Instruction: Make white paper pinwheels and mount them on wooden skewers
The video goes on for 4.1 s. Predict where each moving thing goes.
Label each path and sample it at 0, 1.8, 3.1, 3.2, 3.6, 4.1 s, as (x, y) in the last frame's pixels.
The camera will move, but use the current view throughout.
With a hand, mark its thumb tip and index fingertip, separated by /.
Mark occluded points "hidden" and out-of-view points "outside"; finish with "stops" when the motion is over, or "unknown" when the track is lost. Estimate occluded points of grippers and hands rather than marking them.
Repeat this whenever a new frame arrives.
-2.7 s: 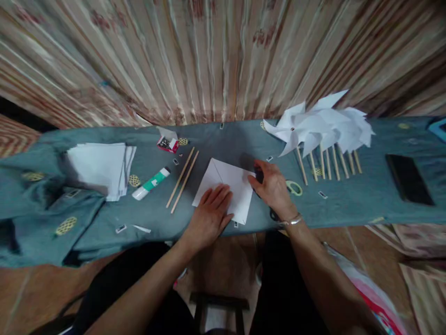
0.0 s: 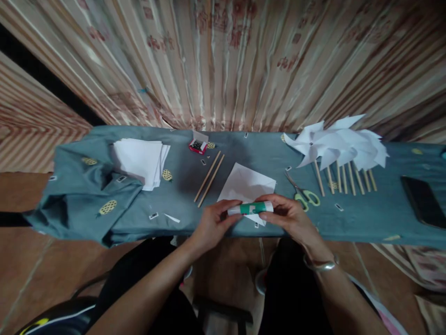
green and white glue stick: (252, 208) hidden (259, 182) (258, 181) (257, 183) (257, 185)
white glue stick cap: (233, 210) (194, 179) stops
left hand: (242, 215)/(243, 204) (256, 223)/(258, 202) stops

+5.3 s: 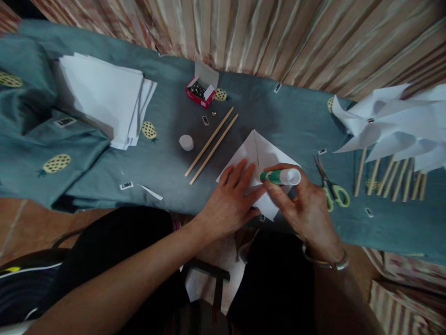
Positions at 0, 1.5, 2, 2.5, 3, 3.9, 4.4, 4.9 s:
green and white glue stick: (280, 177) (281, 174) (306, 168) (307, 172) (300, 172) (295, 179) (290, 180) (292, 179)
left hand: (258, 213)/(265, 187) (257, 213)/(265, 188) (259, 215)/(265, 188) (261, 211)/(268, 180) (185, 148)/(193, 134) (270, 229)/(268, 217) stops
right hand: (269, 184)/(268, 173) (269, 181)/(272, 166) (302, 164)/(301, 166) (306, 169)/(301, 171) (316, 170)/(303, 171) (294, 176)/(293, 173) (285, 180)/(288, 173) (286, 181)/(291, 172)

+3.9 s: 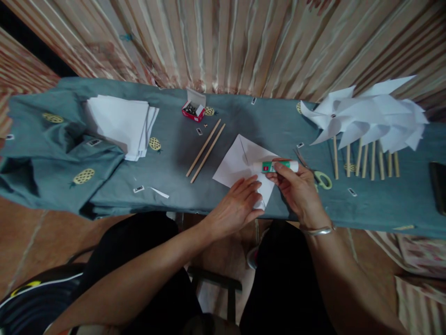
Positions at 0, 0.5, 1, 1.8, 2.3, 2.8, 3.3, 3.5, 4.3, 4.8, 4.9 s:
green and white glue stick: (276, 167) (273, 169) (273, 167) (271, 166) (268, 167) (268, 173) (295, 166) (291, 166) (279, 172) stops
white glue stick cap: hidden hidden hidden hidden hidden hidden (245, 187) (244, 164) (252, 171) stops
left hand: (263, 214)/(261, 204) (264, 213)/(261, 204) (264, 213)/(261, 205) (265, 213)/(262, 205) (265, 213)/(261, 206) (266, 213)/(264, 204) (260, 188)/(259, 184) (248, 165)/(248, 163) (256, 180)/(250, 167) stops
right hand: (274, 164)/(275, 163) (268, 168)/(271, 164) (269, 170)/(272, 162) (265, 167)/(269, 160) (261, 171)/(263, 160) (263, 179)/(260, 166) (300, 160)/(295, 162) (299, 161)/(291, 165) (285, 170)/(280, 166) (282, 171)/(277, 167) (281, 172)/(276, 168)

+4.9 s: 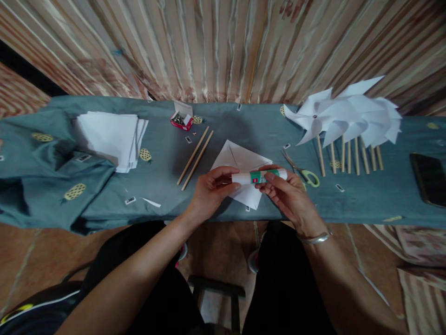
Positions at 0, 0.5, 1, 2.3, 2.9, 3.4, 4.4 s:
green and white glue stick: (261, 176) (246, 184) (165, 159) stops
white glue stick cap: (239, 178) (225, 184) (150, 166) (151, 170) stops
left hand: (243, 187)/(238, 174) (238, 193)/(233, 180) (162, 166)/(155, 161) (234, 195)/(238, 194) (234, 196)/(245, 184) (233, 196)/(240, 189) (235, 199)/(243, 195)
right hand: (265, 174)/(262, 171) (248, 185)/(244, 178) (262, 187)/(259, 180) (255, 196)/(249, 184) (247, 182)/(245, 184) stops

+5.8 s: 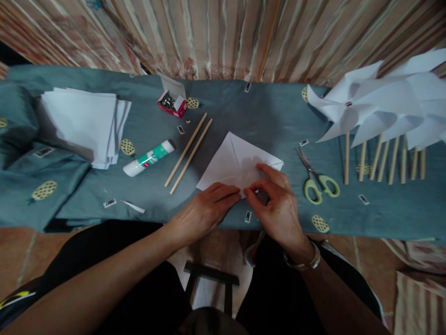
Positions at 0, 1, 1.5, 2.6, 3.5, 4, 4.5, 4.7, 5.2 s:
white paper square with diagonal cuts: (240, 170) (239, 170) (239, 170) (230, 168) (230, 187) (229, 186) stops
left hand: (232, 207)/(245, 199) (233, 205)/(244, 199) (235, 205)/(244, 199) (236, 208)/(237, 201) (214, 219)/(218, 218) (217, 224)/(224, 219) (220, 226)/(232, 217) stops
right hand: (249, 189)/(248, 193) (250, 191)/(235, 179) (257, 188)/(243, 168) (272, 189)/(263, 178) (253, 222)/(243, 210) (242, 210)/(237, 209) (238, 199)/(234, 200) stops

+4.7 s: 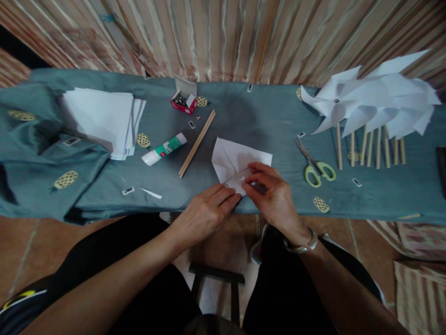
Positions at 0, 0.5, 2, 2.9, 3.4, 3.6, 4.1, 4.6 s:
right hand: (246, 182)/(243, 184) (245, 182)/(242, 184) (245, 184)/(240, 185) (244, 185)/(234, 179) (244, 184)/(234, 177) (243, 185)/(233, 177) (241, 188)/(229, 176) (244, 188)/(229, 175)

